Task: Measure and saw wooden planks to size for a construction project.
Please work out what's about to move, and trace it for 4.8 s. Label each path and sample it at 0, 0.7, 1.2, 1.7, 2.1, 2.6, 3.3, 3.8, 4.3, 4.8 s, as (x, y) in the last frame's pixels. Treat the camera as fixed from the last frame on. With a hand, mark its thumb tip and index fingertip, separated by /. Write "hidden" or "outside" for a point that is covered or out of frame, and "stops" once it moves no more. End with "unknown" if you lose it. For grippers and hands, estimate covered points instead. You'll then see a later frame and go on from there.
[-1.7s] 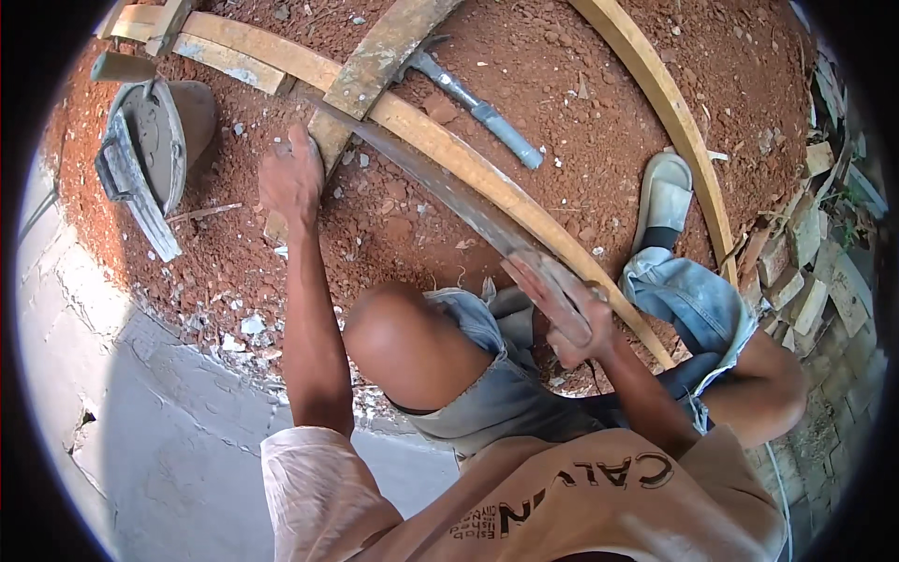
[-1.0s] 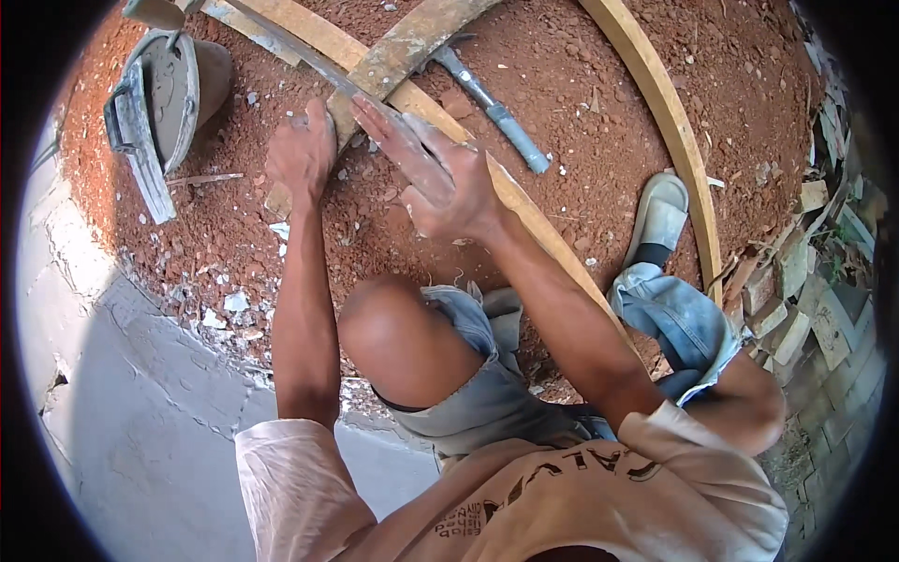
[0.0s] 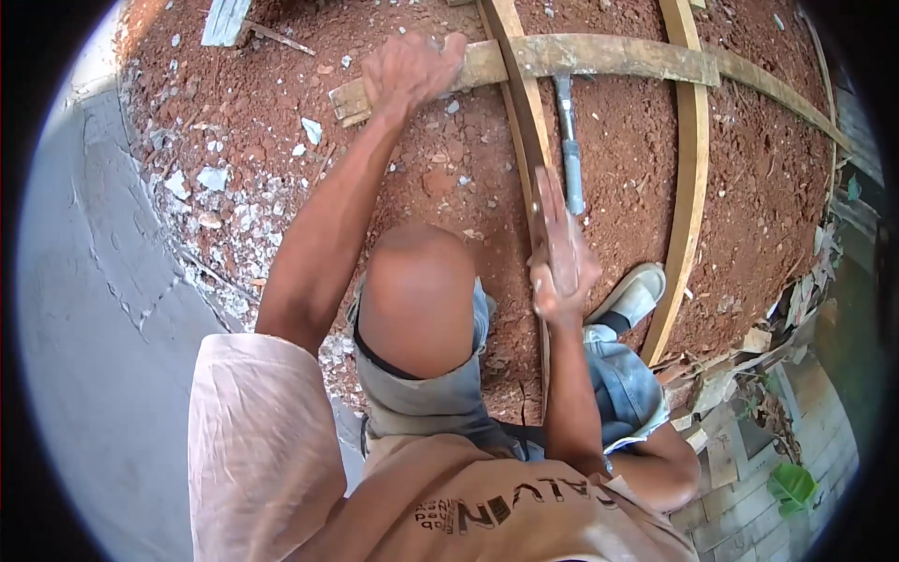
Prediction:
hand saw: (531, 148) (536, 177) (519, 135) (519, 101) (537, 184) (526, 172) (533, 139) (535, 164) (543, 210) (558, 264)
short wooden offcut: (410, 79) (416, 76) (413, 74) (412, 72) (414, 71) (415, 74) (418, 76) (421, 79) (418, 78) (404, 125)
left hand: (457, 43)/(422, 72) (451, 43)/(420, 73) (451, 38)/(407, 56) (447, 33)/(404, 49) (448, 32)/(406, 49) (451, 37)/(411, 54) (461, 41)/(428, 67) (456, 39)/(429, 62) (456, 39)/(430, 69) (429, 77)/(407, 103)
right hand: (553, 275)/(554, 217) (544, 269)/(557, 198) (529, 260)/(545, 205) (519, 234)/(541, 177) (531, 278)/(552, 223) (531, 277)/(554, 224) (538, 268)/(552, 209) (547, 286)/(561, 235) (547, 309)/(561, 253) (559, 365)/(573, 320)

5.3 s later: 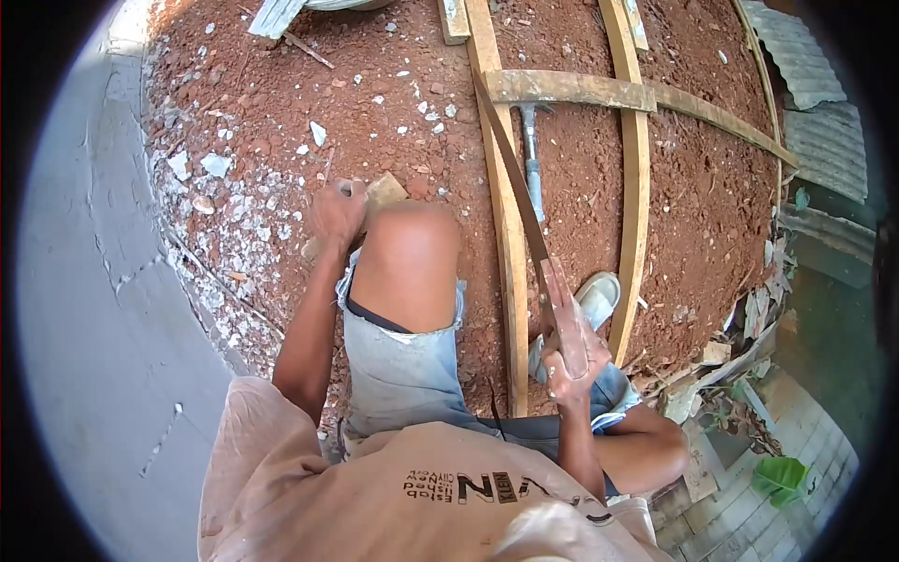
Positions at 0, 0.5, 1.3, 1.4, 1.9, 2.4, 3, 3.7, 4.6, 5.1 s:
hand saw: (534, 236) (513, 186) (502, 207) (513, 204) (521, 196) (629, 226) (702, 314) (683, 305) (685, 312) (685, 312)
short wooden offcut: (358, 214) (330, 239) (330, 239) (348, 221) (237, 191) stops
long weathered wooden plank: (726, 121) (726, 121) (726, 121) (726, 121) (726, 121) (726, 121) (726, 121) (726, 121) (717, 120) (716, 105)
left hand: (359, 176)/(350, 188) (432, 45)/(434, 37) (382, 150)/(371, 136) (370, 202)/(350, 180) (259, 218)/(225, 197) (367, 175)/(339, 140) (376, 183)/(334, 140) (512, 107)/(492, 109) (662, 106)/(663, 86) (678, 99)/(673, 73)
right hand: (550, 344)/(558, 286) (526, 273)/(534, 210) (584, 276)/(569, 231) (591, 266)/(574, 222) (575, 266)/(568, 227) (626, 316)/(622, 258) (671, 354)/(698, 339) (649, 317)/(657, 313) (625, 236)/(635, 235) (624, 237)/(633, 237)

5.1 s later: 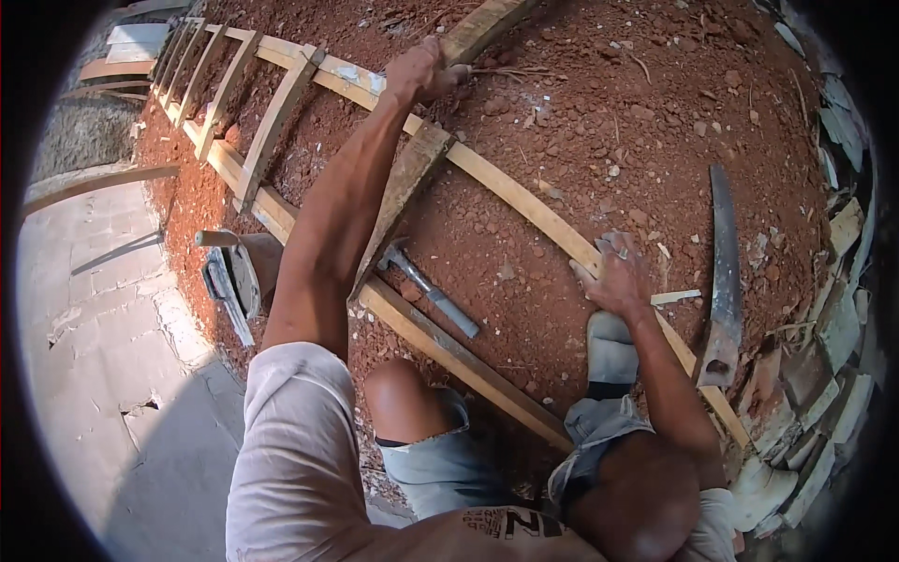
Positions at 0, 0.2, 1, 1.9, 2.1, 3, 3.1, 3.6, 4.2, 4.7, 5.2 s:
long weathered wooden plank: (492, 20) (592, 49) (492, 238) (604, 249) (643, 308) (630, 336) stops
claw hammer with blue grip: (428, 289) (428, 289) (428, 289) (428, 289) (428, 289) (428, 296) (427, 294) (429, 297) (431, 298) (432, 310) (432, 310)
left hand: (469, 75)/(437, 62) (549, 150)/(511, 128) (406, 400)/(387, 360) (437, 419)/(419, 374) (484, 436)/(471, 394) (447, 301)/(440, 290) (448, 299)/(438, 287) (447, 299)/(433, 292) (446, 294)/(433, 285) (434, 325)/(402, 302) (445, 376)/(426, 337)
right hand: (581, 266)/(604, 245) (579, 264)/(607, 241) (592, 255)/(612, 236) (622, 232)/(626, 214) (693, 257)/(690, 241) (545, 534)/(553, 519) (530, 556)/(540, 544) (579, 532)/(566, 530) (551, 541)/(546, 541) (631, 455)/(633, 459) (624, 441)/(631, 441)

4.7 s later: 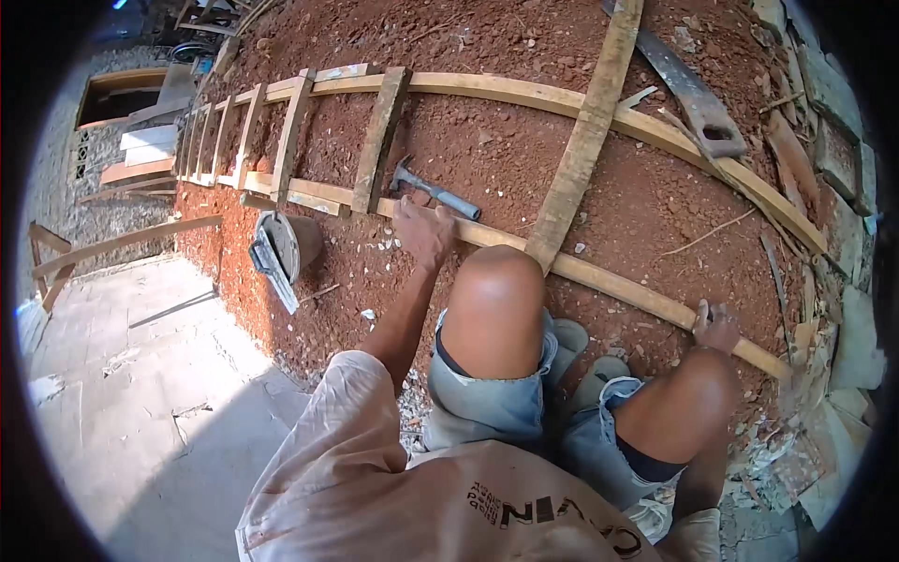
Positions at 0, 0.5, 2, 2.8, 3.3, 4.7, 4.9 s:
long weathered wooden plank: (593, 126) (593, 126) (594, 137) (579, 154) (568, 165) (562, 119) (563, 114)
left hand: (444, 210)/(411, 199) (466, 252)/(443, 229) (637, 96)/(601, 66) (621, 87)/(587, 61) (553, 118)/(542, 95) (482, 216)/(482, 208) (502, 193)/(498, 189)
right hand: (709, 303)/(715, 312) (700, 309)/(709, 309) (650, 336)/(667, 341) (516, 282)/(566, 284) (523, 283)/(560, 288) (535, 241)/(570, 235) (525, 217)/(579, 207)

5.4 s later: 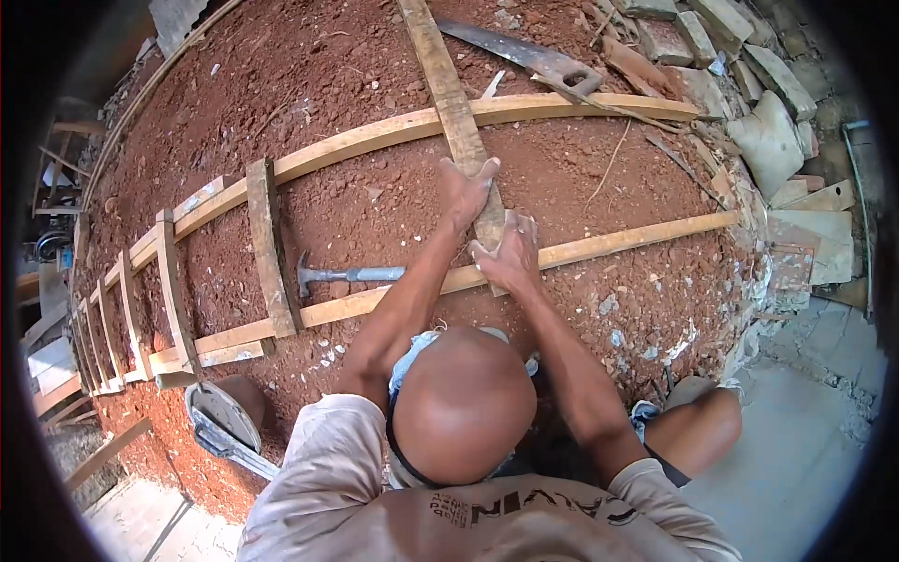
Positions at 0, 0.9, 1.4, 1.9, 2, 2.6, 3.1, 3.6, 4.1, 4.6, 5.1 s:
long weathered wooden plank: (452, 110) (460, 121) (467, 140) (464, 128) (461, 122) (435, 116) stops
small metal nail: hidden hidden hidden hidden hidden hidden hidden hidden hidden (233, 223) (211, 237)
left hand: (486, 158)/(474, 165) (486, 158)/(477, 164) (488, 155)/(478, 163) (471, 159)/(456, 165) (433, 171)/(422, 174) (239, 237)/(234, 232) (235, 217)/(218, 220) (236, 216)/(227, 218) (235, 244)/(235, 246) (243, 228)/(241, 232) (215, 244)/(218, 241)
right hand: (474, 245)/(509, 212) (469, 241)/(505, 211) (468, 233)/(505, 205) (470, 229)/(503, 203) (471, 228)/(504, 201) (375, 300)/(368, 274) (371, 300)/(369, 269) (370, 300)/(369, 267) (372, 302)/(368, 267) (371, 299)/(368, 267) (367, 292)/(370, 266)

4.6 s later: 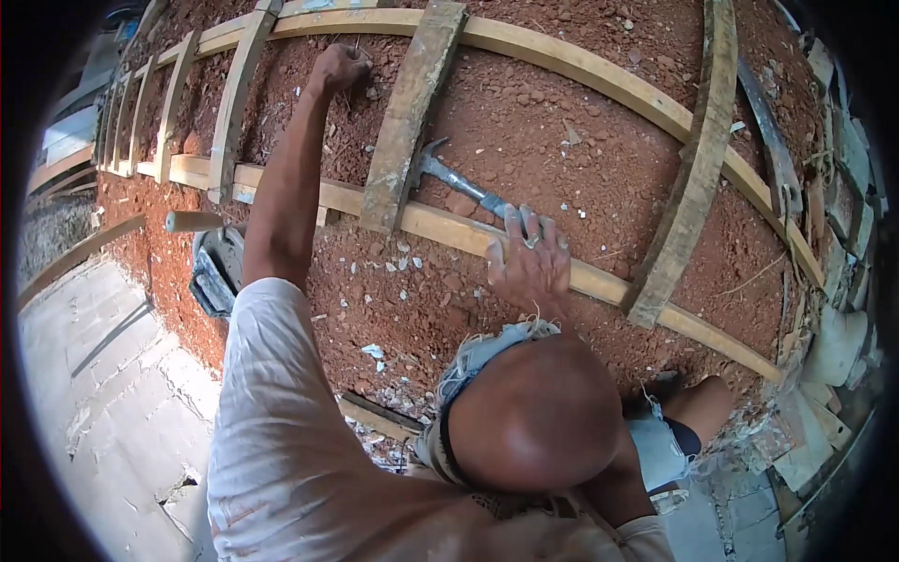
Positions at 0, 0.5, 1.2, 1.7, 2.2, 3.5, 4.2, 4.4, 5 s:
long weathered wooden plank: (709, 140) (709, 140) (709, 140) (709, 140) (709, 140) (685, 187) (705, 167) (702, 169) (701, 176)
claw hammer with blue grip: (471, 190) (469, 188) (627, 219) (676, 387) (662, 377) (646, 392) (654, 389) (661, 400) (667, 417)
small metal nail: (357, 49) (328, 55) (454, 232) (647, 296) (648, 307) hidden hidden hidden hidden
left hand: (368, 61)/(360, 64) (328, 67)/(335, 64) (462, 237)/(461, 224) (645, 298)/(646, 288) (643, 309)/(649, 301) (698, 196)/(668, 165) (708, 207)/(660, 156) (711, 204)/(655, 149) (711, 205)/(662, 149)
right hand: (501, 245)/(516, 208) (500, 236)/(517, 206) (632, 322)/(643, 305) (642, 430)/(640, 427) (634, 438)/(629, 432) (622, 437)/(604, 445) (620, 430)/(607, 442) (619, 441)/(612, 449) (628, 446)/(624, 435)

